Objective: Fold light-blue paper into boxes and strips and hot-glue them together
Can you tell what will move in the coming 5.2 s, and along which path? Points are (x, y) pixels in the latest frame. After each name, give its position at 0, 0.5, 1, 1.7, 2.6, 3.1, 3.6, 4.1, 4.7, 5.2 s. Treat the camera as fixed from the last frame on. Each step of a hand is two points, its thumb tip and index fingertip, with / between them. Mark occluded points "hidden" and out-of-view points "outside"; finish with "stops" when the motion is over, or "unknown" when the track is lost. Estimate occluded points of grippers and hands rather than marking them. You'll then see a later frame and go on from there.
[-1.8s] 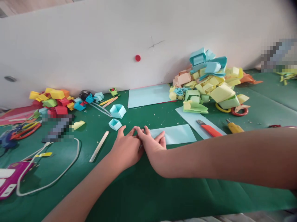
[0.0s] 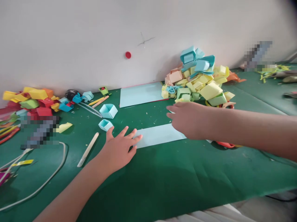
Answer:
light-blue paper sheet folded into a strip: (158, 135) (153, 137) (161, 134) (151, 133) (159, 135) (158, 136) (152, 137) (160, 136) (168, 134) (160, 135)
left hand: (133, 145)/(142, 138) (134, 145)/(143, 138) (134, 142)/(141, 138) (172, 133)/(175, 123) (125, 141)/(130, 134) (139, 148)/(146, 138) (142, 153)/(146, 138) (145, 154)/(145, 139) (174, 145)/(169, 130) (124, 137)/(128, 133)
right hand: (178, 133)/(179, 131) (159, 137)/(150, 128) (194, 132)/(182, 124) (187, 130)/(180, 124) (190, 134)/(180, 125) (173, 134)/(171, 133) (160, 139)/(151, 131) (197, 131)/(183, 122) (191, 136)/(175, 127) (193, 134)/(176, 126)

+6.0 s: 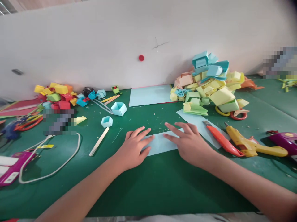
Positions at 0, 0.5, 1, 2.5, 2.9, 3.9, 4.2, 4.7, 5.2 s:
light-blue paper sheet folded into a strip: (165, 142) (168, 142) (167, 144) (158, 139) (158, 141) (160, 141) (160, 140) (158, 139) (165, 146)
left hand: (149, 147)/(155, 138) (148, 148)/(154, 138) (148, 156)/(153, 132) (140, 138)/(141, 119) (138, 144)/(146, 145) (144, 171)/(155, 146) (142, 156)/(153, 148) (142, 138)/(140, 121) (155, 170)/(160, 138)
right hand: (181, 143)/(165, 135) (196, 131)/(179, 131) (191, 131)/(181, 134) (167, 152)/(158, 151) (172, 147)/(163, 146) (179, 150)/(165, 149) (179, 153)/(166, 150) (171, 164)/(157, 157) (178, 144)/(165, 135)

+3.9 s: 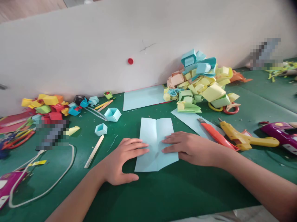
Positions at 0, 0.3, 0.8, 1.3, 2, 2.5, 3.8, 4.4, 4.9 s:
light-blue paper sheet folded into a strip: (156, 145) (156, 144) (154, 143) (161, 151) (160, 154) (158, 163) (155, 148) stops
left hand: (141, 179)/(151, 151) (139, 163)/(149, 153) (138, 144)/(134, 127) (153, 176)/(155, 143) (156, 201)/(167, 168) (142, 165)/(159, 153) (146, 154)/(155, 143) (141, 156)/(157, 148) (147, 168)/(156, 151)
right hand: (175, 152)/(162, 153) (176, 155)/(163, 154) (169, 168)/(154, 161) (173, 147)/(159, 140) (168, 139)/(163, 127) (168, 154)/(161, 142) (166, 146)/(156, 144) (170, 152)/(156, 145) (170, 156)/(157, 146)

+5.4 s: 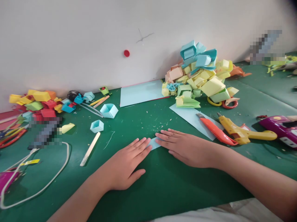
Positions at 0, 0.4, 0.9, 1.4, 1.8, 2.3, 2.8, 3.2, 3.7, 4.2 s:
light-blue paper sheet folded into a strip: (154, 144) (154, 144) (154, 143) (157, 142) (157, 141) (149, 146) (146, 148) (149, 146) (152, 145) (157, 142)
left hand: (144, 170)/(155, 149) (144, 170)/(155, 148) (144, 168)/(154, 147) (145, 166)/(155, 148) (154, 160)/(154, 150) (130, 167)/(143, 148) (127, 173)/(132, 150) (129, 173)/(134, 152) (137, 155)/(139, 142) (138, 149)/(148, 143)

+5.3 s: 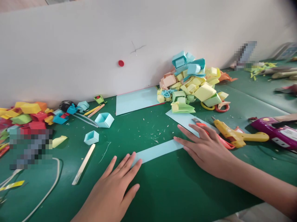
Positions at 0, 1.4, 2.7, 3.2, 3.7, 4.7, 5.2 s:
light-blue paper sheet folded into a strip: (155, 152) (157, 162) (169, 179) (169, 182) (169, 183) (166, 183) (166, 184)
left hand: (137, 183)/(144, 161) (135, 164)/(138, 146) (158, 140)/(159, 141) (156, 141)/(158, 145) (158, 139)/(155, 146) (158, 142)/(156, 147) (156, 142)/(158, 140)
right hand: (187, 147)/(175, 139) (189, 170)/(172, 168) (165, 139)/(163, 139) (166, 141)/(164, 143) (165, 139)/(165, 143) (169, 144)/(167, 145) (164, 141)/(163, 141)

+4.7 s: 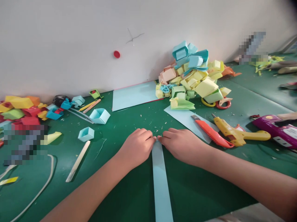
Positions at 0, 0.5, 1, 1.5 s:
light-blue paper sheet folded into a strip: (161, 182) (161, 182) (147, 154) (163, 110)
left hand: (154, 140)/(152, 145) (152, 140)/(154, 138) (154, 123)/(155, 128) (158, 142)/(160, 144)
right hand: (166, 142)/(163, 143) (161, 139)/(159, 138) (164, 123)/(162, 125) (177, 135)/(174, 143)

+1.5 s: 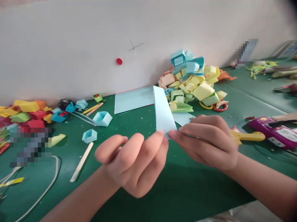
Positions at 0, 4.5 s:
light-blue paper sheet folded into a strip: (163, 112) (153, 130)
left hand: (159, 140)/(160, 143) (166, 180)/(155, 199)
right hand: (175, 134)/(173, 141) (163, 148)/(163, 150)

